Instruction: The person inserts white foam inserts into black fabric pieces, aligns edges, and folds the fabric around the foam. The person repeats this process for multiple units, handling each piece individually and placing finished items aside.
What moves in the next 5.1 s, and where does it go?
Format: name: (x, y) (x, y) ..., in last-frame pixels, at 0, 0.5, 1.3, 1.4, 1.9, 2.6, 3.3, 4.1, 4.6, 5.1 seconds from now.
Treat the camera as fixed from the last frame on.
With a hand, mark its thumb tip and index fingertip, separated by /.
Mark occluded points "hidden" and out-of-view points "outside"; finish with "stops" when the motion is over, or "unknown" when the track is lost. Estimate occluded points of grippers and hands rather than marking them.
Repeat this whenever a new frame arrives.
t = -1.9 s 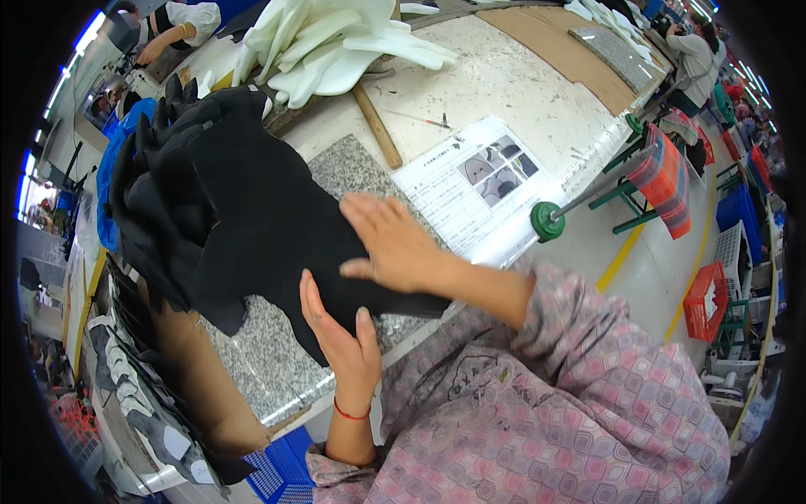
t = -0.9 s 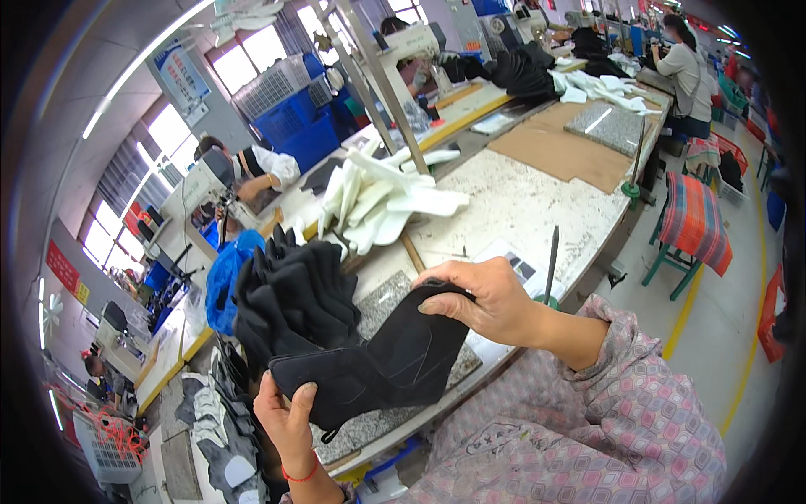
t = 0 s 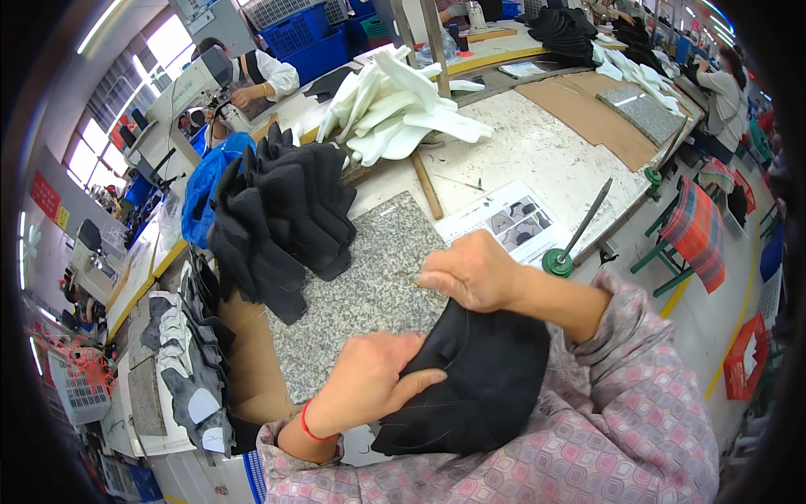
black fabric shoe upper: (479, 378) (446, 385) (237, 194) (248, 201) (235, 190) stops
black shoe upper with grey lining: (217, 438) (217, 438) (217, 438) (217, 438) (217, 438) (253, 426) (224, 446) (265, 434) (281, 440) (273, 428)
stack of grey and white shoe uppers: (183, 353) (183, 353) (183, 353) (183, 353) (183, 353) (183, 353) (189, 345) (204, 343) (198, 343) (197, 335)
left hand: (439, 377)/(425, 349) (447, 345)/(416, 315) (227, 259)/(220, 250) (248, 257)/(240, 250) (194, 439)/(189, 435) (268, 423)/(245, 413) (232, 446)/(223, 438) (261, 454)/(250, 434) (256, 382)/(203, 364) (217, 378)/(194, 354)
right hand: (417, 284)/(429, 279) (400, 281)/(392, 271) (232, 148)/(246, 137) (238, 151)/(254, 140) (215, 247)/(202, 234) (218, 354)/(211, 339) (223, 355)/(188, 359) (261, 403)/(269, 385) (258, 426)/(259, 393) (277, 431)/(276, 405)

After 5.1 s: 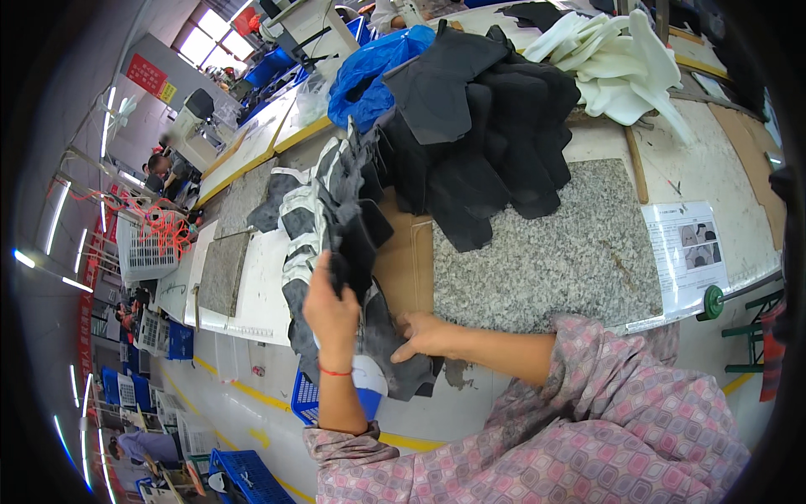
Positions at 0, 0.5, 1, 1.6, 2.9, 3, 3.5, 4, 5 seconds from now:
black shoe upper with grey lining: (382, 353) (371, 349) (385, 357) (372, 350) (596, 169) (593, 186) (627, 271) stops
white foam insert: hidden hidden hidden hidden hidden hidden (651, 49) (690, 3) (718, 250)
stack of grey and white shoe uppers: (327, 227) (296, 242) (326, 225) (298, 234) (317, 234) stops
left hand: (344, 284)/(325, 250) (244, 267)/(226, 241) (339, 279)/(340, 270) (261, 266)/(250, 267) (523, 258)/(514, 253) (508, 263)/(503, 232) (546, 344)/(533, 371) (571, 352)/(572, 355) (623, 301)/(600, 231)
right hand: (391, 362)/(394, 328) (407, 356)/(398, 315) (398, 362)/(392, 317) (398, 358)/(394, 319) (664, 234)/(657, 183) (668, 237)/(659, 177) (644, 91)/(651, 75) (700, 15)/(701, 16) (729, 288)/(743, 259)

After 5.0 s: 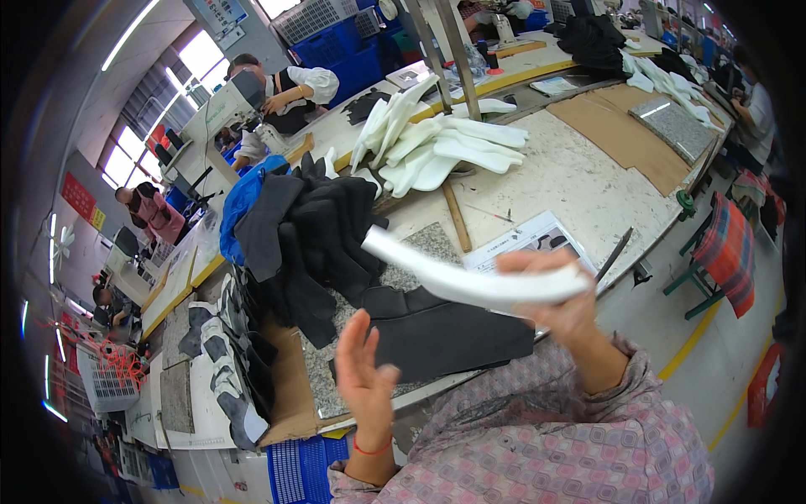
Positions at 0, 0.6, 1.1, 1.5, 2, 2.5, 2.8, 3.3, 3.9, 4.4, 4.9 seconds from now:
black shoe upper with grey lining: (428, 338) (428, 338) (428, 338) (436, 347) (443, 429) (468, 455) (462, 453) (467, 439) (471, 441) (470, 446) (479, 461)
white foam insert: (476, 283) (465, 369) (482, 352) (474, 293) (476, 380) (540, 430) (541, 423) (544, 393) (544, 387) (548, 390) (465, 337)
left hand: (395, 359)/(350, 317) (447, 401)/(429, 350) (464, 387)/(446, 349) (425, 310)/(415, 298) (413, 407)/(399, 360) (473, 417)/(483, 379) (457, 433)/(464, 414) (451, 426)/(461, 402) (454, 425)/(462, 407) (450, 438)/(457, 421) (456, 460)/(461, 443)
right hand: (513, 307)/(522, 272) (489, 368)/(488, 354) (479, 365)/(464, 330) (452, 300)/(434, 274) (480, 408)/(449, 364) (540, 456)/(518, 432) (539, 446)/(518, 423) (552, 415)/(517, 395) (554, 402)/(513, 385) (561, 403)/(518, 382) (481, 323)/(436, 299)

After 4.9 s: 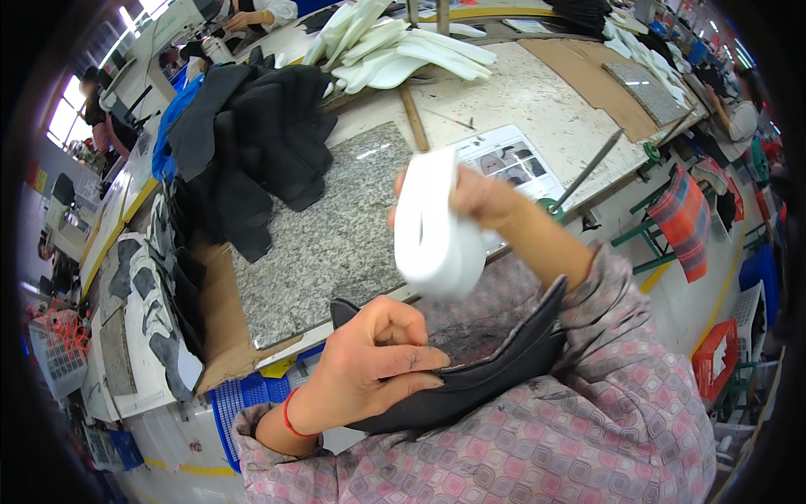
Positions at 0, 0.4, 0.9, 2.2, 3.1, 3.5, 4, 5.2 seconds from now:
black shoe upper with grey lining: (469, 384) (438, 382) (443, 386) (432, 305) (445, 313) (455, 317) (465, 309) (466, 308)
white foam insert: (435, 227) (419, 294) (417, 302) (417, 256) (432, 258) (434, 267) (451, 271) (398, 276)
left hand: (431, 387)/(437, 364) (412, 383)/(387, 297) (409, 380)/(384, 295) (401, 317)/(396, 290) (416, 301)/(410, 274) (413, 310)/(407, 284) (437, 303)/(435, 275) (401, 343)/(377, 336)
right hand: (459, 203)/(397, 184) (431, 263)/(374, 263) (430, 281)/(373, 278) (464, 261)/(467, 244) (475, 273)/(475, 214) (478, 270)/(458, 241) (489, 273)/(489, 253) (441, 301)/(439, 281)

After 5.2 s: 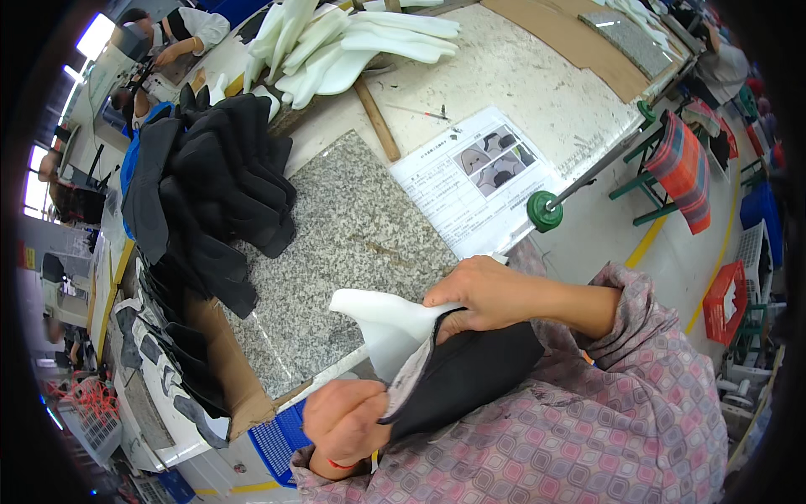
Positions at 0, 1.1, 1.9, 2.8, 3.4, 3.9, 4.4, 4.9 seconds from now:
black shoe upper with grey lining: (463, 372) (427, 382) (434, 385) (436, 389) (407, 416) (227, 150) (360, 265) (358, 316)
white foam insert: (390, 321) (397, 328) (394, 337) (393, 344) (357, 345) (379, 306) (392, 282) (401, 267)
left hand: (405, 400)/(380, 402) (364, 361)/(343, 357) (365, 349)/(352, 325) (357, 323)/(384, 334) (122, 420)/(87, 353) (227, 357)/(173, 293) (342, 299)/(336, 290) (337, 350)/(331, 348)
right hand: (439, 342)/(435, 317) (446, 362)/(402, 321) (438, 365)/(422, 337) (418, 389)/(417, 364) (429, 363)/(409, 301) (375, 154)/(365, 111) (428, 272)/(417, 248) (435, 303)/(428, 290)

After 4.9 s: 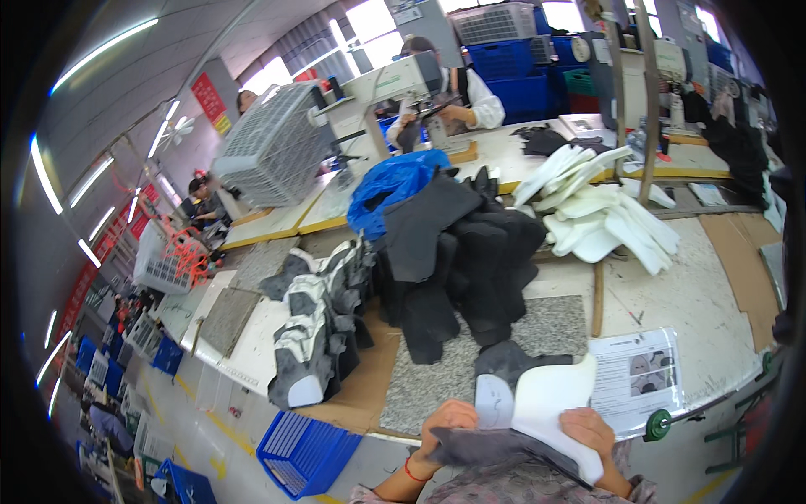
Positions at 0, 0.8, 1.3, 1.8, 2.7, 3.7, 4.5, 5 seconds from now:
black shoe upper with grey lining: (504, 422) (500, 403) (495, 409) (439, 391) (500, 436) (501, 386) (493, 373) (543, 428)
white foam insert: (554, 409) (575, 396) (549, 398) (553, 377) (548, 446) (586, 300) (516, 295) hidden
left hand: (470, 432)/(467, 428) (457, 413)/(459, 411) (456, 416)/(458, 410) (392, 404)/(395, 388) (442, 352)/(447, 332) (529, 380)/(544, 355) (522, 319)/(548, 314) (523, 413)/(548, 411)
right hand: (555, 446)/(558, 435) (546, 419)/(537, 423) (556, 424)/(550, 409) (533, 424)/(549, 402) (559, 465)/(559, 456) (603, 366)/(594, 322) (529, 459)/(538, 453) (592, 480)/(605, 432)

